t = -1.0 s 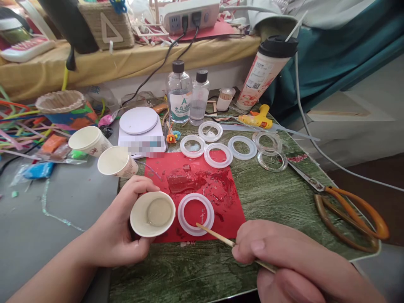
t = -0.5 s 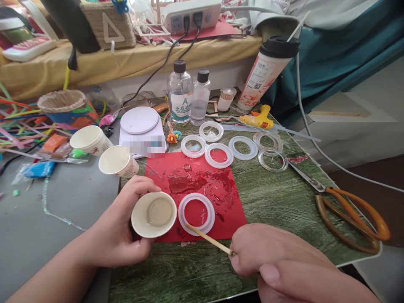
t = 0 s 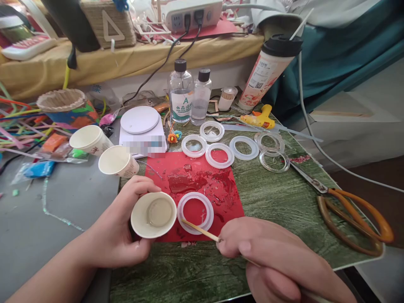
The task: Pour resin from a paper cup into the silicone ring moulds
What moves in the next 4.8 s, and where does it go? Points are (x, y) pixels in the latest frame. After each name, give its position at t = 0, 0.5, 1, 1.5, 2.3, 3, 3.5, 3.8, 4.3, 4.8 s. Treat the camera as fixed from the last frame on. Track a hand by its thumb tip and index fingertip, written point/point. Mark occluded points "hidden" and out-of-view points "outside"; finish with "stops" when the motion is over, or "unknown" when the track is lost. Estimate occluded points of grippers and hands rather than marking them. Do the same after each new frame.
white paper cup: (153, 215) (153, 217) (153, 224) (155, 222) (160, 227) (158, 226) (158, 226) (157, 226) (158, 223) (157, 223)
wooden stick: (243, 254) (255, 204) (255, 205) (271, 251) (250, 199) (262, 208) (245, 199) (244, 198) (246, 199) (248, 201)
left hand: (149, 225)/(161, 196) (147, 227)/(161, 197) (142, 236)/(161, 199) (145, 232)/(160, 196) (152, 234)/(170, 210) (149, 234)/(166, 210) (148, 235)/(165, 211) (150, 236)/(166, 211) (156, 232)/(170, 210) (155, 234)/(170, 208)
right hand: (259, 267)/(227, 239) (256, 183)/(239, 194) (261, 188)/(242, 196) (269, 261)/(241, 246) (256, 178)/(244, 191) (265, 196)/(246, 202) (251, 180)/(237, 191) stops

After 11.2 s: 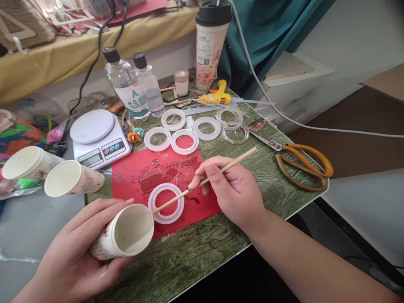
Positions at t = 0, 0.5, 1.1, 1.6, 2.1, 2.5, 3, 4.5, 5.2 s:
left hand: (124, 236)/(133, 210) (124, 236)/(133, 211) (123, 238)/(131, 210) (123, 238)/(129, 204) (122, 236)/(118, 211) (122, 237)/(121, 212) (121, 236)/(123, 213) (120, 236)/(125, 213) (121, 238)/(127, 213)

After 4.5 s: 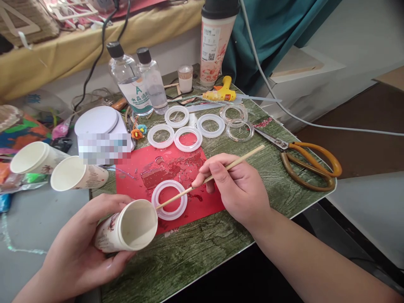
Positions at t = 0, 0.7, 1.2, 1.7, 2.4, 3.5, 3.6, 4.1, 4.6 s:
white paper cup: (129, 226) (129, 226) (129, 226) (129, 225) (128, 225) (124, 218) (124, 218) (124, 215) (124, 213)
left hand: (124, 231)/(129, 208) (125, 233)/(131, 209) (126, 231)/(131, 209) (127, 231)/(131, 208) (127, 231)/(128, 209) (121, 223)/(118, 199) (122, 223)/(120, 200) (122, 222)/(119, 197) (123, 220)/(120, 196)

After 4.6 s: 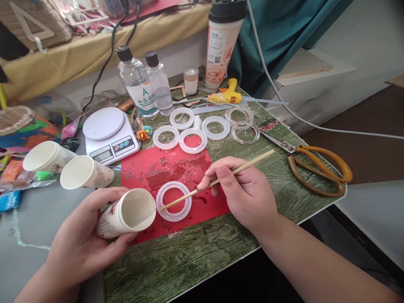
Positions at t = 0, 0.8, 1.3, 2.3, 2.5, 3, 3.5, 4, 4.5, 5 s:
white paper cup: (129, 213) (130, 213) (130, 212) (124, 203) (126, 194) (154, 179) (152, 181) (154, 183) stops
wooden stick: (217, 180) (218, 180) (218, 180) (218, 184) (219, 186) (223, 188) (224, 185) (226, 187) stops
left hand: (128, 219)/(126, 195) (130, 219)/(128, 196) (131, 221)/(128, 196) (126, 213)/(105, 192) (122, 208)/(104, 185) (148, 190)/(149, 165) (148, 190)/(150, 168) (151, 192)/(155, 170) (150, 192)/(157, 170) (151, 192)/(159, 169)
right hand: (213, 164)/(206, 180) (212, 163)/(205, 178) (212, 162)/(205, 178) (214, 167)/(205, 182) (214, 170)/(203, 186) (215, 174)/(202, 195) (212, 174)/(202, 192) (212, 175)/(206, 193) stops

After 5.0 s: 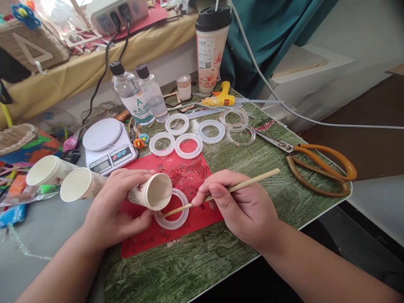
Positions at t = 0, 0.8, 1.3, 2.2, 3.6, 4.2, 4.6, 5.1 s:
wooden stick: (220, 194) (220, 194) (219, 194) (219, 194) (224, 199) (231, 213) (235, 225) (234, 232)
left hand: (148, 200)/(153, 178) (149, 200)/(152, 178) (147, 199)/(151, 178) (139, 198)/(144, 175) (139, 199)/(142, 175) (139, 200)/(144, 176) stops
right hand: (205, 184)/(198, 201) (206, 183)/(197, 201) (204, 182)/(199, 199) (203, 184)/(199, 201) (204, 193)/(198, 206) (206, 225)/(197, 222) (202, 247)/(192, 234) (193, 250)/(188, 238)

